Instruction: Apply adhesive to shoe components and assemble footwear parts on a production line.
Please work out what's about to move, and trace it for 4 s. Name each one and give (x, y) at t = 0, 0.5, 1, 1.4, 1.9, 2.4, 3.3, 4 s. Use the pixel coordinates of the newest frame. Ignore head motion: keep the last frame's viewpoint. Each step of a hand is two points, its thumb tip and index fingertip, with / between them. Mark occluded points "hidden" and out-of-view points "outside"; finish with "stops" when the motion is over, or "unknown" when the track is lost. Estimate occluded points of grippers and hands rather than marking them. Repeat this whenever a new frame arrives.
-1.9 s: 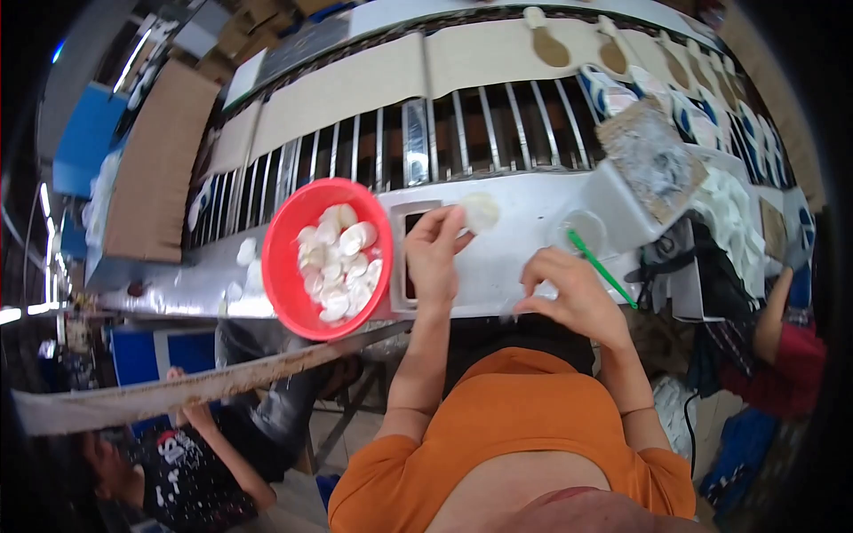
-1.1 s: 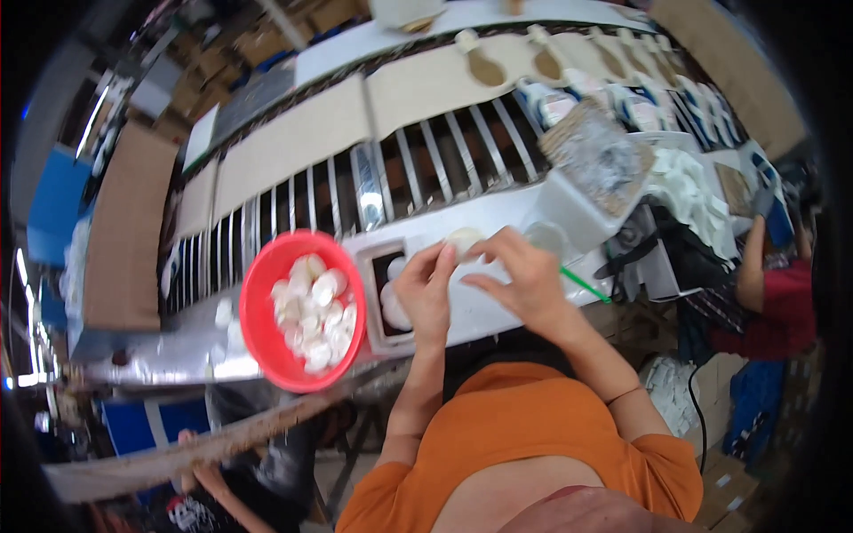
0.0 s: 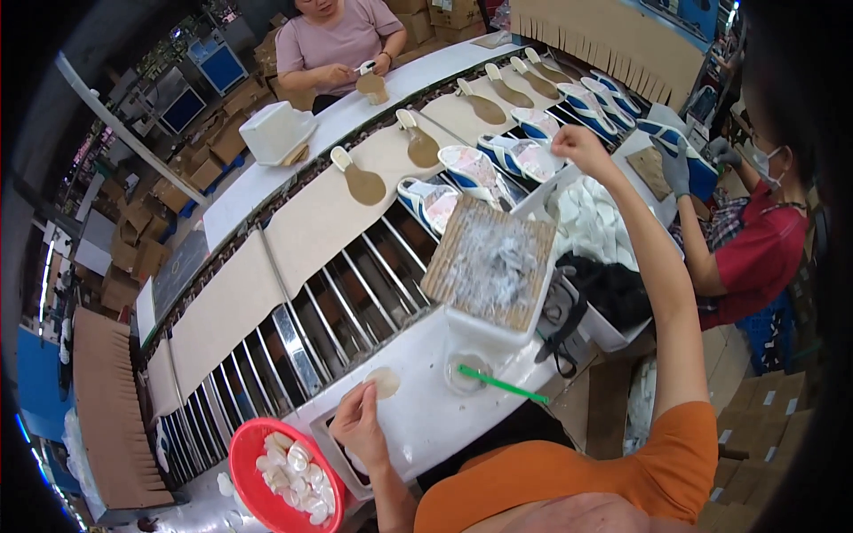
small stack of translucent round pads: (382, 382) (370, 354) (372, 352) (373, 350) (366, 368) (395, 404) (403, 409) (407, 411)
translucent round pad: (549, 156) (535, 167) (539, 174) (540, 171) (523, 171) hidden hidden hidden
left hand: (372, 388)/(369, 381) (357, 360)/(355, 356) unknown
right hand: (554, 152)/(557, 150) (539, 166)/(539, 161) (540, 172)/(545, 130) (538, 176)/(540, 124) (514, 117)/(505, 102) (416, 421)/(406, 417) (410, 417)/(411, 413) (412, 415)/(414, 410)

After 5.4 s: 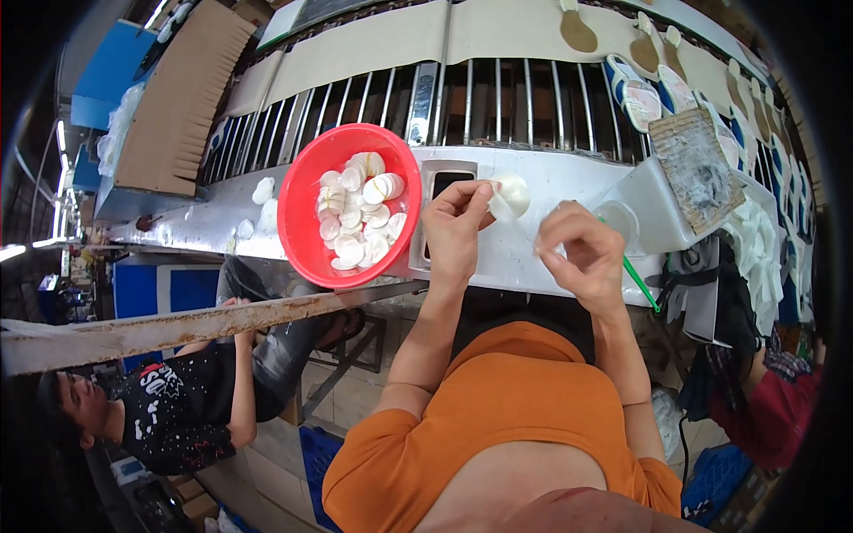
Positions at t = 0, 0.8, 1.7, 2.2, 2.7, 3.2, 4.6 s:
small stack of translucent round pads: (510, 196) (415, 190) (508, 180) (517, 179) (520, 187) (524, 180) (531, 198)
left hand: (480, 184)/(486, 183) (401, 193)/(399, 183) (489, 203)/(490, 180) (500, 207)/(507, 180) (508, 211)/(504, 183) (510, 210)/(513, 183) (518, 197)/(518, 187)
right hand: (544, 257)/(544, 251) (474, 209)/(480, 203) (506, 199)/(505, 193) (519, 197)/(520, 194) (522, 196)/(523, 194) (526, 197)/(528, 195) (539, 205)/(543, 201)

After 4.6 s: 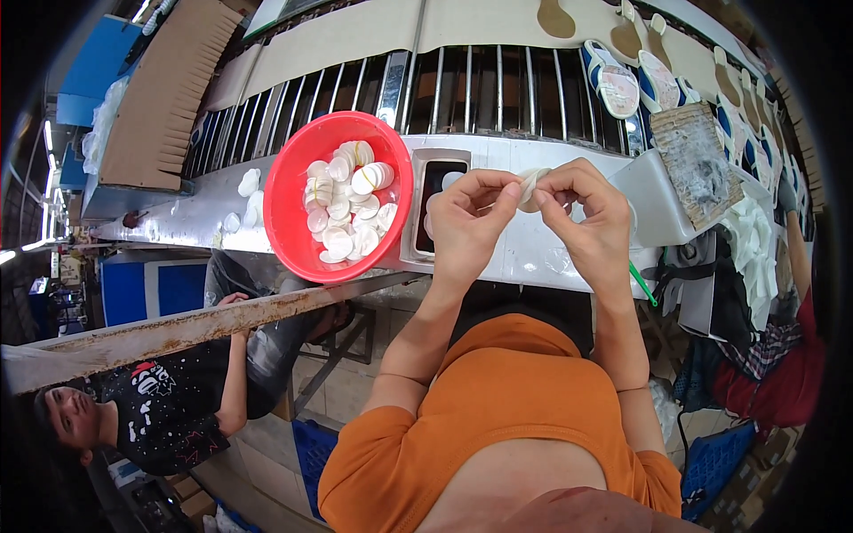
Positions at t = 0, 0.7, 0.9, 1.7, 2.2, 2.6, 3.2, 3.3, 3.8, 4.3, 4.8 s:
small stack of translucent round pads: (530, 189) (509, 174) (480, 164) (534, 190) (535, 191) (539, 187) (534, 178) (532, 179) (533, 181) (549, 183) (525, 177)
translucent round pad: hidden (537, 182) (556, 174) (442, 208) (442, 208) (442, 208) (442, 208) (442, 208) (442, 208) (442, 208) hidden
left hand: (516, 188)/(516, 177) (490, 171)/(494, 162) (472, 171)/(477, 158) (532, 192)/(535, 182) (533, 193)/(535, 182) (542, 196)/(542, 176) (530, 198)/(541, 171) (530, 199)/(542, 172) (531, 202)/(546, 175) (543, 197)/(549, 177) (509, 172)/(512, 165)
right hand: (539, 197)/(544, 193) (552, 190)/(554, 185) (575, 183)/(574, 181) (556, 190)/(560, 182) (554, 192)/(560, 192) (558, 187)/(566, 185) (555, 195)/(556, 189) (553, 195)/(555, 190) (553, 193)/(554, 192) (552, 200)/(556, 193) (579, 233)/(577, 229)

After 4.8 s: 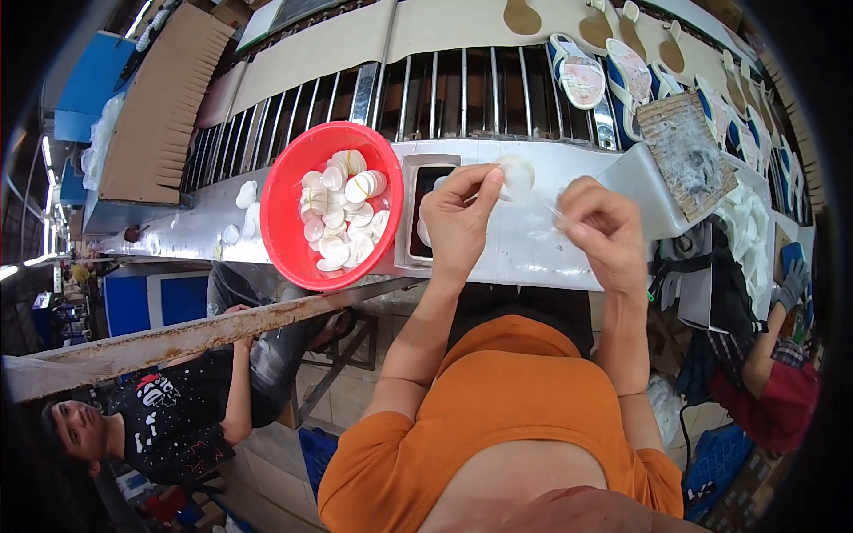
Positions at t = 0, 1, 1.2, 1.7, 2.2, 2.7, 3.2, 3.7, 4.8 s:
small stack of translucent round pads: (513, 177) (408, 214) (411, 214) (382, 203) (483, 194) (530, 200) (536, 197) (547, 179) (539, 189)
translucent round pad: (537, 213) hidden hidden (433, 229) hidden hidden hidden hidden hidden
left hand: (497, 173)/(500, 166) (397, 213)/(395, 202) (404, 215)/(401, 203) (380, 209)/(372, 193) (473, 196)/(463, 173) (525, 195)/(526, 185) (528, 193)/(528, 171) (529, 196)/(530, 171) (522, 193)/(523, 173)
right hand: (567, 231)/(566, 227) (489, 303)/(491, 287) (457, 273)/(456, 233) (444, 219)/(453, 219) (502, 181)/(505, 166) (542, 197)/(550, 195) (551, 193)/(559, 190) (551, 193)/(551, 186) (548, 197)/(554, 193)

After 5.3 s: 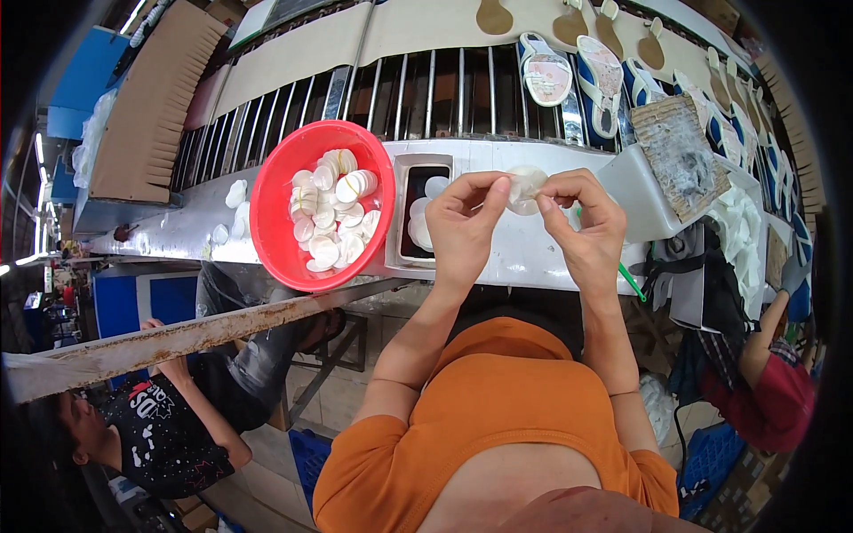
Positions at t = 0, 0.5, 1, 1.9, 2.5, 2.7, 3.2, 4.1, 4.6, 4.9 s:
small stack of translucent round pads: (525, 188) (507, 183) (473, 174) (408, 197) (481, 199) (482, 198) (493, 189) (505, 181) (498, 197) (507, 194)
translucent round pad: hidden (522, 189) (474, 208) (413, 234) hidden hidden hidden hidden hidden hidden
left hand: (504, 185)/(507, 177) (487, 174)/(491, 169) (439, 168)/(442, 162) (392, 191)/(387, 178) (472, 191)/(474, 182) (476, 190)/(480, 181) (481, 192)/(479, 170) (495, 201)/(497, 177) (483, 190)/(480, 168) (502, 205)/(504, 189)
right hand: (539, 201)/(545, 197) (545, 202)/(550, 206) (511, 274)/(527, 239) (443, 198)/(443, 179) (489, 196)/(497, 195) (495, 194)/(503, 193) (514, 183)/(519, 176) (514, 192)/(518, 191) (517, 205)/(522, 201) (517, 204)/(523, 200)

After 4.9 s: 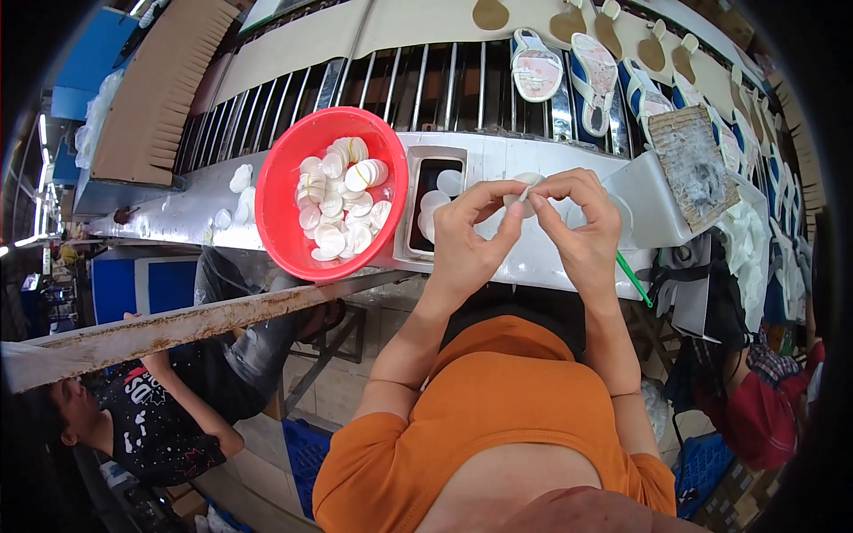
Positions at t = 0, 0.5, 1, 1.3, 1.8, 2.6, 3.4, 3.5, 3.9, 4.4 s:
small stack of translucent round pads: (525, 192) (526, 186) (515, 184) (519, 184) (492, 172) (356, 179) (496, 196) (500, 197) (509, 192) (515, 186)
left hand: (519, 202)/(522, 187) (517, 195)/(522, 186) (502, 184)/(504, 179) (506, 186)/(507, 183) (478, 165)/(479, 164) (358, 180)/(345, 173) (485, 185)/(485, 178) (489, 186)/(491, 177) (496, 187)/(499, 177) (500, 191)/(495, 168)
right hand: (534, 203)/(541, 199) (531, 204)/(535, 197) (530, 199)/(538, 193) (533, 195)/(544, 199) (581, 314)/(585, 286) (449, 207)/(456, 199) (504, 192)/(514, 190) (511, 193)/(520, 194) (522, 193)/(531, 194) (534, 183)/(543, 181)

